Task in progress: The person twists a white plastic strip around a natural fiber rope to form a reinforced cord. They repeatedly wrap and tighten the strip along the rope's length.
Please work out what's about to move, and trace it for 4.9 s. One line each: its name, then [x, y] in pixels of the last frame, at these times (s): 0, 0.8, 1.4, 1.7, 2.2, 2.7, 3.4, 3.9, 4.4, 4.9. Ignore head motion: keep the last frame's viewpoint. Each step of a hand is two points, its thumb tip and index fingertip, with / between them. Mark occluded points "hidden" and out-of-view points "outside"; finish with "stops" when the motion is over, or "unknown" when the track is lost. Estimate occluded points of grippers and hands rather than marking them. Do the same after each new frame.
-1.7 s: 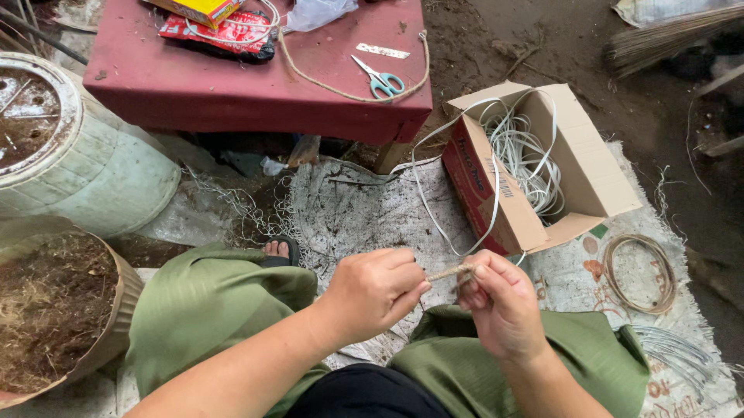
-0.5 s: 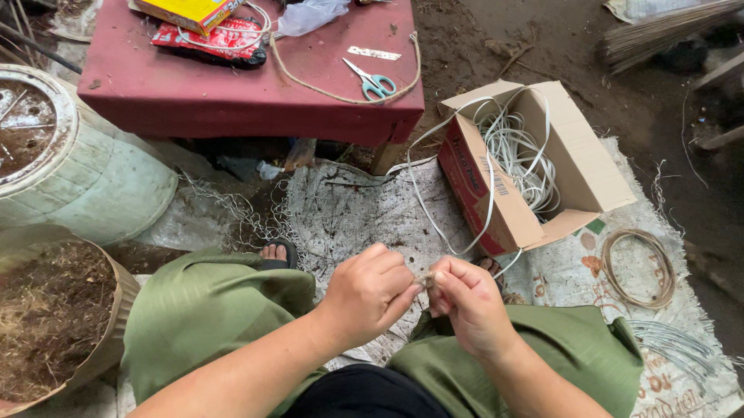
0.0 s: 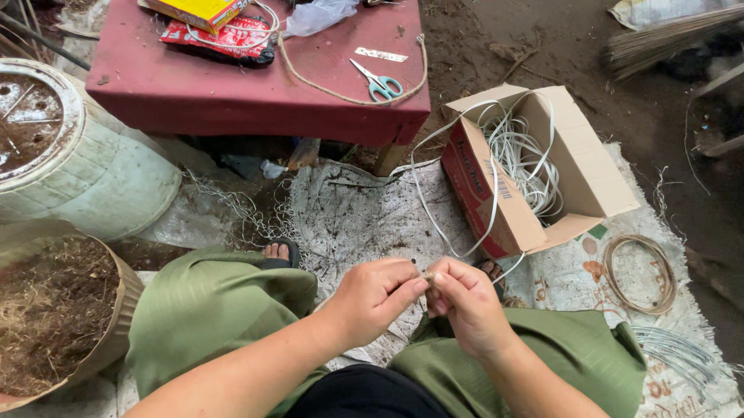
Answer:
tan fiber rope with white strip: [428, 278] [428, 281] [433, 292] [432, 288] [435, 287] [431, 289] [434, 298] [434, 293] [432, 279] [434, 284]
left hand: [423, 285]/[410, 293] [419, 285]/[410, 292] [425, 296]/[412, 303] [423, 293]/[410, 294] [420, 302]/[440, 272] [419, 300]/[429, 276] [421, 312]/[433, 283] [431, 307]/[437, 283] [422, 294]/[424, 274] [423, 302]/[424, 279]
right hand: [439, 275]/[437, 291] [445, 274]/[446, 289] [444, 288]/[442, 305] [445, 285]/[442, 300] [459, 276]/[458, 292] [456, 278]/[455, 295] [459, 282]/[456, 300] [458, 279]/[460, 299] [443, 292]/[440, 283] [463, 281]/[461, 287]

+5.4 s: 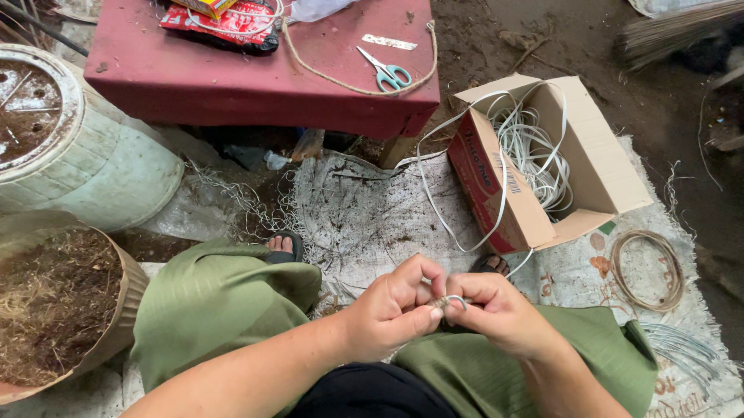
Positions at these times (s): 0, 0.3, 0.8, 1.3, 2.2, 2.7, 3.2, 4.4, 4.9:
tan fiber rope with white strip: [445, 302] [445, 302] [451, 298] [450, 297] [454, 299] [453, 282] [449, 296] [437, 293] [433, 292]
left hand: [435, 314]/[439, 295] [437, 314]/[440, 295] [443, 307]/[444, 291] [434, 307]/[438, 288] [434, 310]/[437, 295] [433, 293]/[434, 273] [430, 304]/[433, 288] [442, 300]/[424, 290] [434, 299]/[433, 285]
right hand: [450, 309]/[465, 322] [454, 288]/[464, 297] [460, 305]/[470, 304] [461, 287]/[455, 293] [470, 283]/[464, 288] [466, 310]/[480, 313] [448, 300]/[457, 302] [457, 297]/[454, 296] [454, 290]/[455, 300]

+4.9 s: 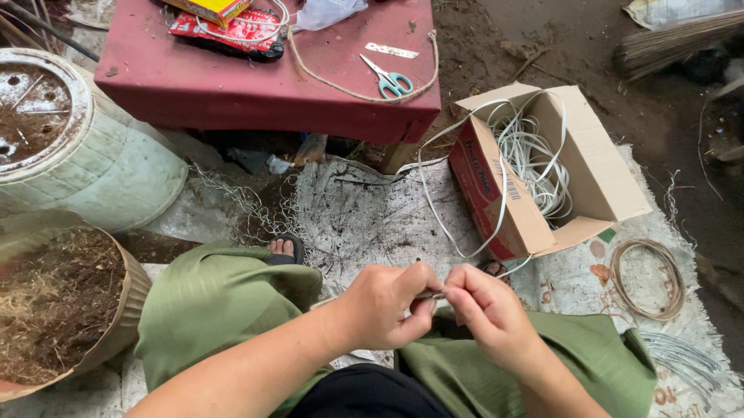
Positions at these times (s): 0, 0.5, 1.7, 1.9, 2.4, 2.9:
tan fiber rope with white strip: [430, 295] [454, 265] [383, 215] [381, 202] [338, 216] [294, 168]
left hand: [431, 301]/[430, 287] [421, 274]/[416, 273] [404, 245]/[384, 248] [437, 303]/[424, 303] [419, 280]/[445, 270] [377, 250]/[399, 242]
right hand: [451, 293]/[453, 304] [565, 254]/[552, 263] [479, 291]/[466, 301] [475, 285]/[462, 290] [453, 286]/[445, 287] [386, 255]/[390, 253]

